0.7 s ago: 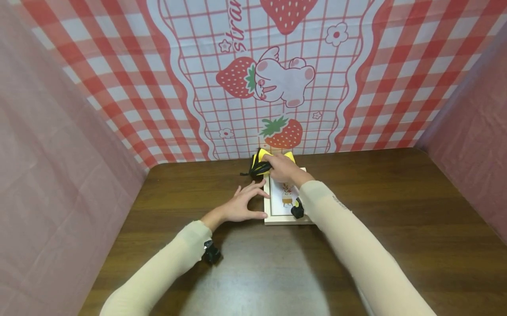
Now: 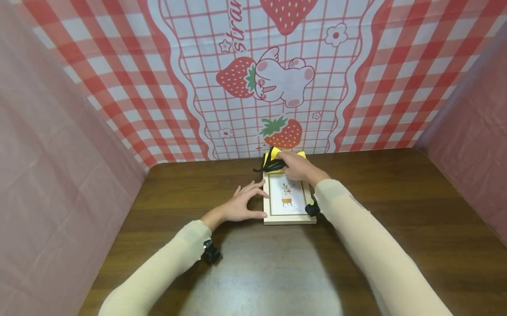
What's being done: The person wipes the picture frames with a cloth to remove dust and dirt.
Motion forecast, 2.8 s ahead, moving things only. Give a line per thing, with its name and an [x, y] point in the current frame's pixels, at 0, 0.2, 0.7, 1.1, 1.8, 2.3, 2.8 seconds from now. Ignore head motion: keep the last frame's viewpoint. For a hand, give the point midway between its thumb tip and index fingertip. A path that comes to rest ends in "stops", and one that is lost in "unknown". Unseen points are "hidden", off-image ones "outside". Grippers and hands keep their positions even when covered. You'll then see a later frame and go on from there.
yellow and black cloth: [277, 162] [284, 161] [287, 160] [292, 155] [310, 157] [323, 162] [329, 168]
right hand: [284, 164] [291, 162] [295, 161] [301, 155] [319, 158] [333, 162] [339, 169]

